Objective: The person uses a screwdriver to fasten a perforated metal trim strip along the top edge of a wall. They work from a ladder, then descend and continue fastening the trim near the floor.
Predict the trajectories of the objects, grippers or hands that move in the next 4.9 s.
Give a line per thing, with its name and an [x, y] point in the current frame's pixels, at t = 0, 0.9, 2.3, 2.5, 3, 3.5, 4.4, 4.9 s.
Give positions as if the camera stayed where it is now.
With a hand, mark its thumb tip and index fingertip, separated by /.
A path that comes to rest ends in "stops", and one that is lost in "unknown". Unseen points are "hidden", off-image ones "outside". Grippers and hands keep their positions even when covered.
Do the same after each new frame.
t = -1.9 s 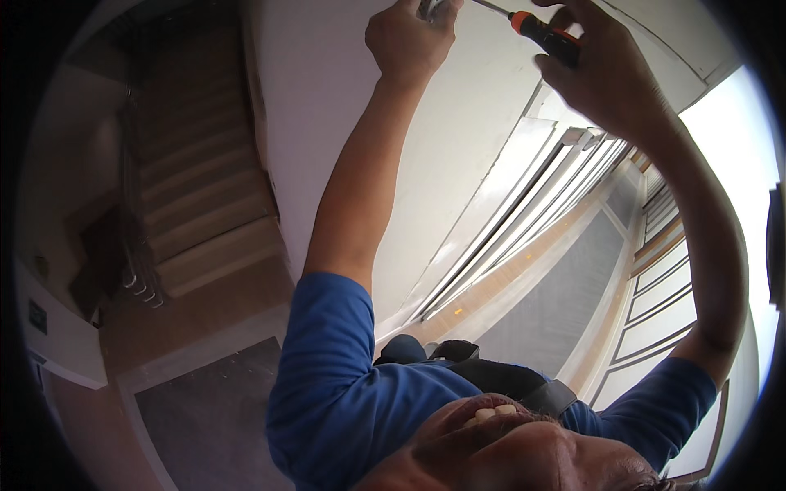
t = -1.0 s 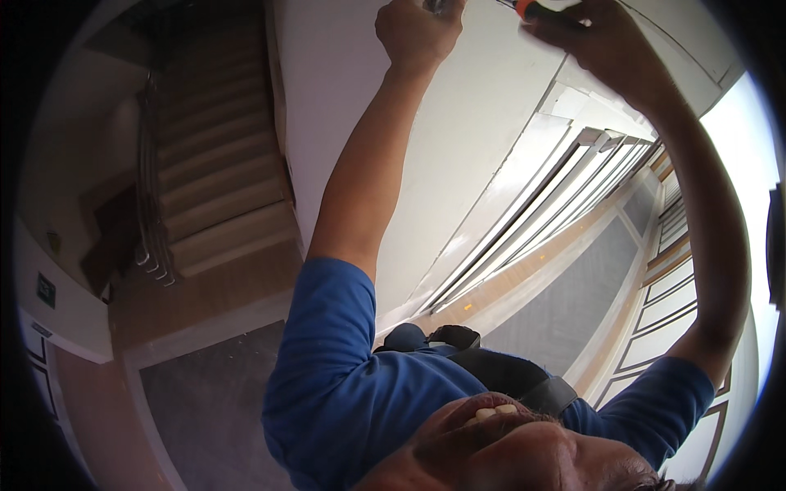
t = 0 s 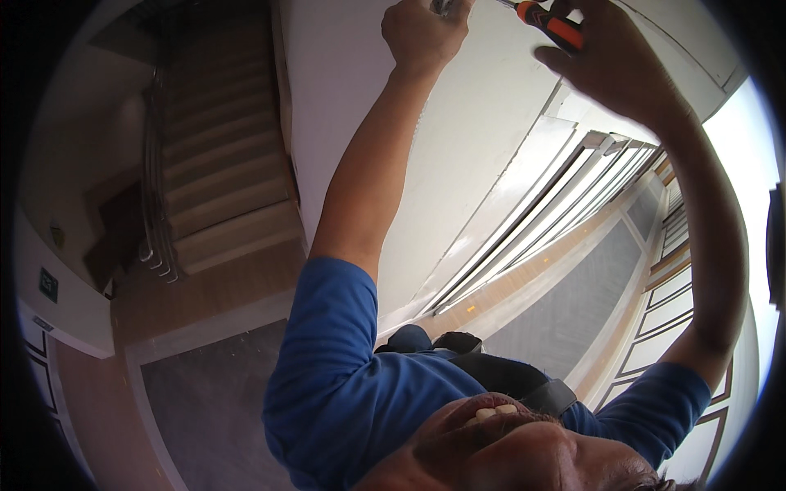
orange and black screwdriver: [536, 15] outside [677, 21] [736, 131] [712, 145] [618, 192] [479, 250] [478, 258]
left hand: outside outside outside outside outside outside [475, 157]/[451, 133] [471, 169]/[424, 145]
right hand: [564, 32]/[558, 17] [564, 5]/[559, 11] [699, 48]/[678, 29] [746, 167]/[730, 122] [709, 144]/[703, 118] unknown

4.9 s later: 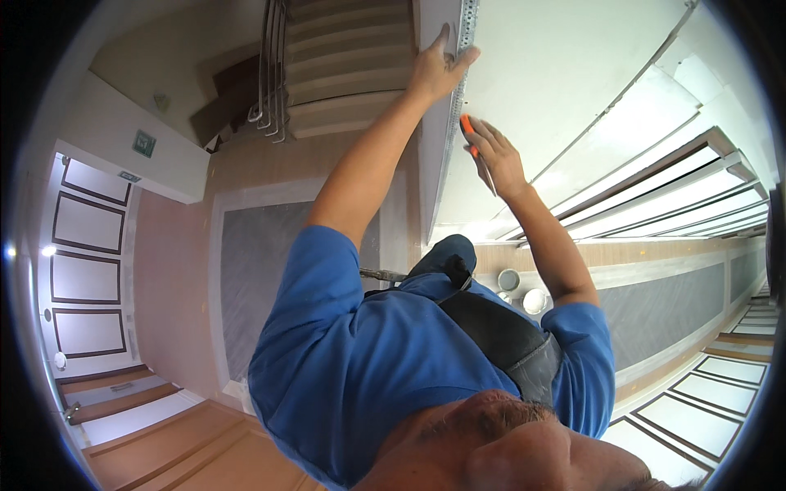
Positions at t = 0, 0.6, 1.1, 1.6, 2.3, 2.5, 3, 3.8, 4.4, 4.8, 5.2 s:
orange and black screwdriver: [474, 149] [439, 150] [378, 112] [361, 143] [419, 123] [424, 127] [427, 127] [499, 211] [529, 224] [506, 209] [457, 236]
left hand: [475, 57]/[441, 33] [445, 111]/[433, 92] [425, 124]/[420, 104] [420, 117]/[413, 103] [438, 125]/[425, 100] [437, 133]/[425, 109] [430, 129]/[418, 115] [450, 115]/[430, 99] [375, 186]/[361, 179] [353, 206]/[338, 210] [366, 196]/[354, 200]
right hand: [474, 148]/[470, 134] [437, 150]/[435, 132] [387, 125]/[372, 98] [384, 128]/[370, 120] [426, 139]/[408, 129] [435, 143]/[421, 138] [437, 142]/[423, 139] [499, 209]/[498, 197] [521, 222]/[525, 214] [497, 211]/[501, 203] [448, 242]/[448, 236]

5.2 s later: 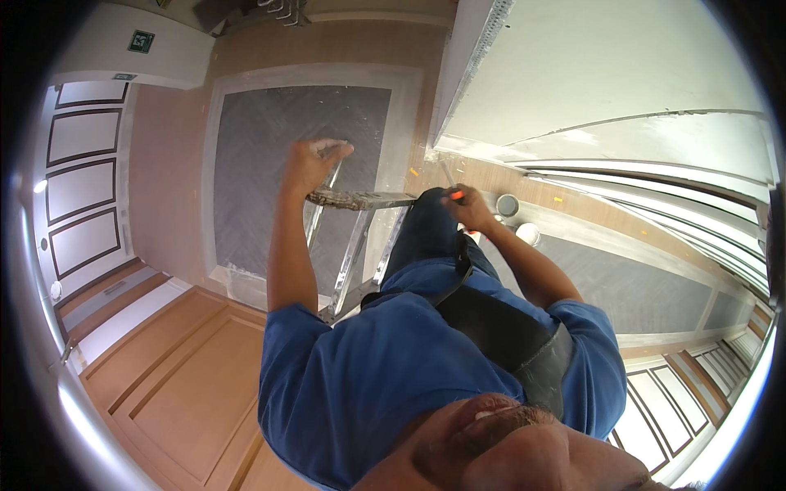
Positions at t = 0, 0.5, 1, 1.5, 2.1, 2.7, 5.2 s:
orange and black screwdriver: [456, 195] [398, 168] [404, 193] [414, 202] [422, 212] [422, 213] hidden
left hand: [348, 147]/[336, 144] [351, 139]/[343, 129] [365, 170]/[354, 156] [344, 196]/[332, 191] [367, 248]/[363, 249] [369, 250]/[357, 257] unknown
right hand: [443, 201]/[446, 191] [387, 179]/[383, 176] [395, 201]/[388, 198] [405, 208]/[395, 203] [412, 220]/[403, 209] [419, 225]/[411, 209] [476, 207]/[479, 197]

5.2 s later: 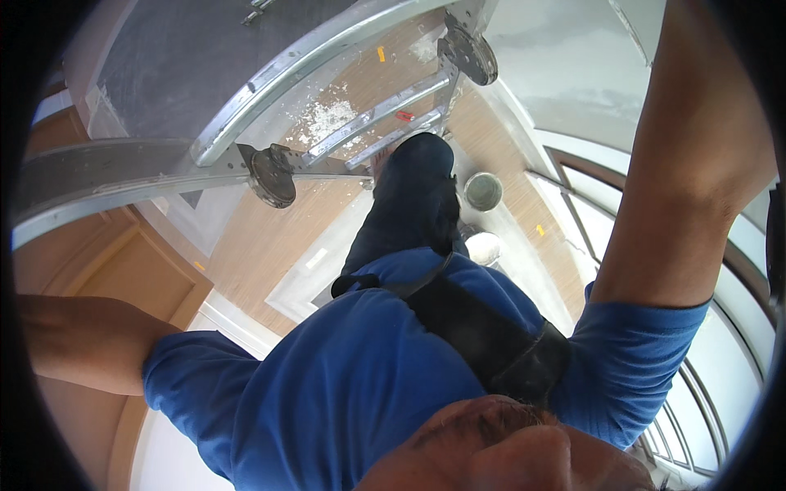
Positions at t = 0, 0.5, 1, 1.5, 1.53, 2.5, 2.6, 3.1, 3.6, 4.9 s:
orange and black screwdriver: hidden hidden hidden [275, 242] [267, 235] [186, 29] [206, 15] outside outside [445, 2]

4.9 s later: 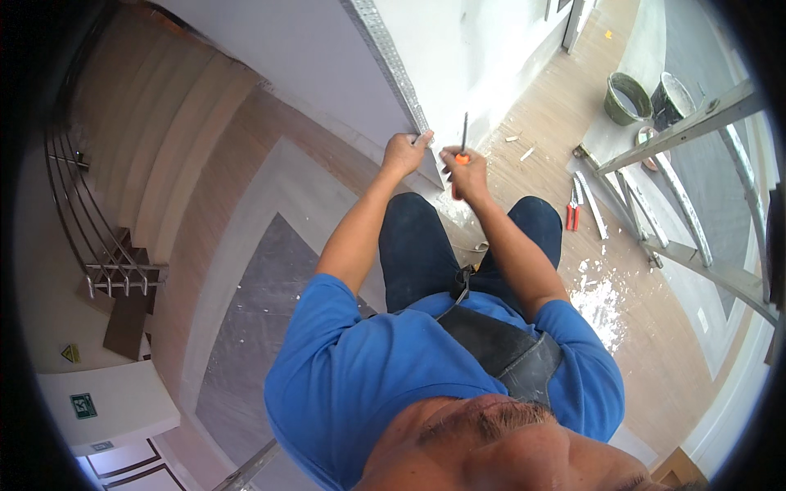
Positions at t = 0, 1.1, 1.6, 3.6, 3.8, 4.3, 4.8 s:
orange and black screwdriver: [462, 158] [435, 206] [438, 198] [374, 155] stops
left hand: [432, 134]/[422, 151] [426, 169]/[431, 194] [416, 195]/[423, 202] [386, 115]/[390, 120] stops
right hand: [440, 152]/[441, 153] [418, 201]/[420, 204] [420, 196]/[422, 199] [362, 159]/[381, 154] stops

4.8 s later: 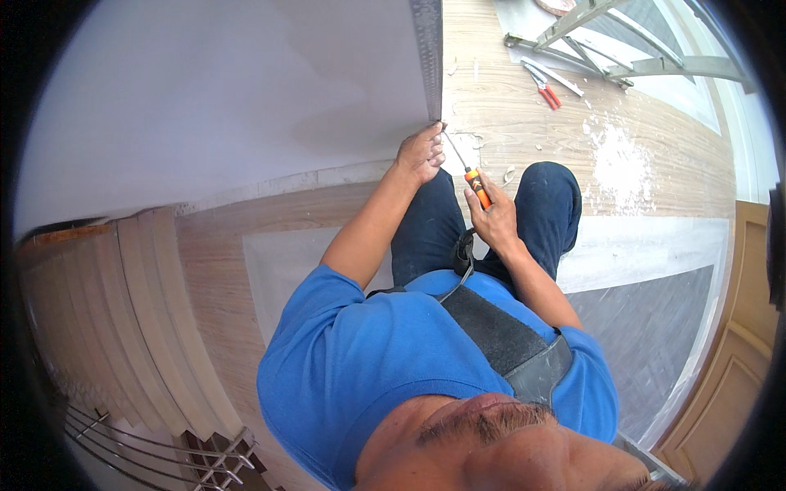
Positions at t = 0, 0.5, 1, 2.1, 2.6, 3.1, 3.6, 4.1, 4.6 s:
orange and black screwdriver: [473, 178] [475, 177] [471, 167] [472, 161] [466, 174] [457, 181] [450, 185] [486, 181] [567, 103]
left hand: [439, 124]/[444, 127] [440, 123]/[445, 127] [436, 118]/[441, 121] [436, 111]/[443, 115] [437, 120]/[442, 123] [445, 144]/[454, 151] [439, 142]/[445, 151] [463, 124]/[448, 130] [531, 91]/[510, 100]
right hand: [469, 193]/[480, 172] [471, 191]/[480, 170] [468, 177]/[478, 158] [480, 163]/[473, 166] [477, 170]/[462, 176] [473, 178]/[455, 183] [459, 187]/[448, 187] [484, 187]/[480, 183] [563, 97]/[563, 93]

